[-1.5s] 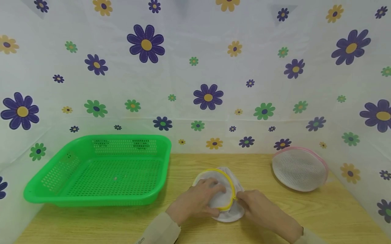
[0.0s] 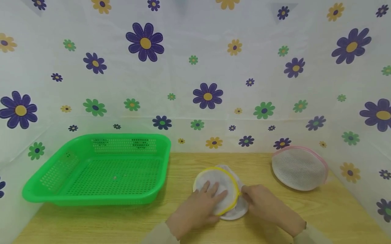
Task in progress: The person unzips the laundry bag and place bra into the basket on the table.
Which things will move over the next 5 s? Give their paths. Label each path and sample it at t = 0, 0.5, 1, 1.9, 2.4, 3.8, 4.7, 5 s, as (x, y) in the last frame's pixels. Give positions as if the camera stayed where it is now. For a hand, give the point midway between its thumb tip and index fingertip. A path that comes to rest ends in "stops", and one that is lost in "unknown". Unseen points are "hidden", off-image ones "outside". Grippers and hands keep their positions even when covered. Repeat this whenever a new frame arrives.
left hand: (216, 200) (213, 200) (212, 197) stops
right hand: (237, 195) (236, 190) (233, 188) (233, 186) (233, 188) (234, 190) (238, 195) (237, 195)

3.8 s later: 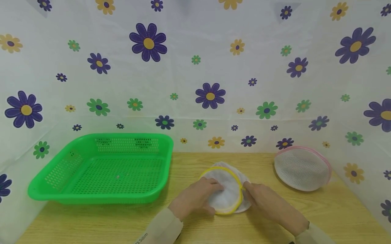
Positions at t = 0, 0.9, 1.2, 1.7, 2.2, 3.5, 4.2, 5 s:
right hand: (236, 190) (240, 195) (240, 195) (240, 195) (241, 196) (238, 189) stops

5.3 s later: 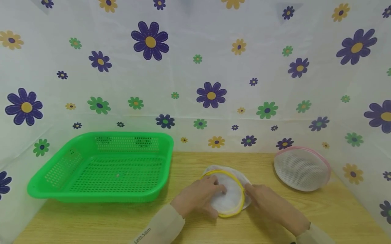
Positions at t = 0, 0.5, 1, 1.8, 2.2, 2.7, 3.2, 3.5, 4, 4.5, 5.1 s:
right hand: (238, 193) (239, 194) (240, 195) (240, 194) (241, 195) (241, 196) (241, 198) (241, 199) (242, 201) (241, 203) (243, 197)

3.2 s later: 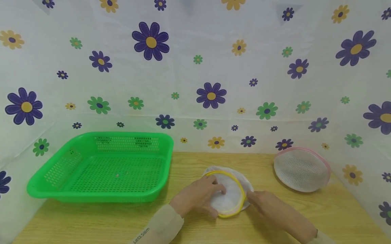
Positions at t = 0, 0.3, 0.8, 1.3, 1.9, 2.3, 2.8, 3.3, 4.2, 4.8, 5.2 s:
right hand: (241, 198) (241, 199) (241, 202) (241, 203) (243, 198) (244, 190) (244, 190) (244, 192) (244, 196) stops

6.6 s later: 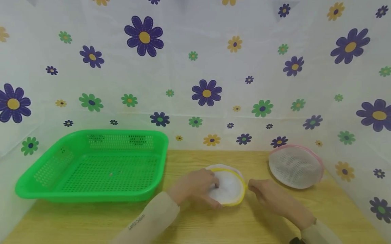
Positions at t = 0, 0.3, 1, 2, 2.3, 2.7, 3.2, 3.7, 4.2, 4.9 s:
right hand: (242, 187) (242, 186) (242, 188) (242, 191) (242, 191) (242, 192) (242, 194) (242, 194) (242, 195) (241, 198)

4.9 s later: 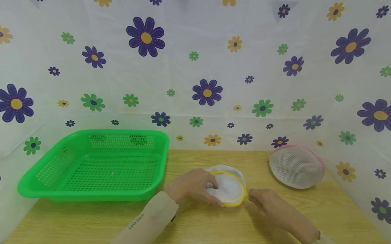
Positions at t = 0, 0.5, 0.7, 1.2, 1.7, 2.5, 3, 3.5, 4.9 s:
right hand: (242, 197) (241, 198) (241, 198) (241, 199) (240, 202) (238, 205) (238, 205) (238, 205) (245, 189)

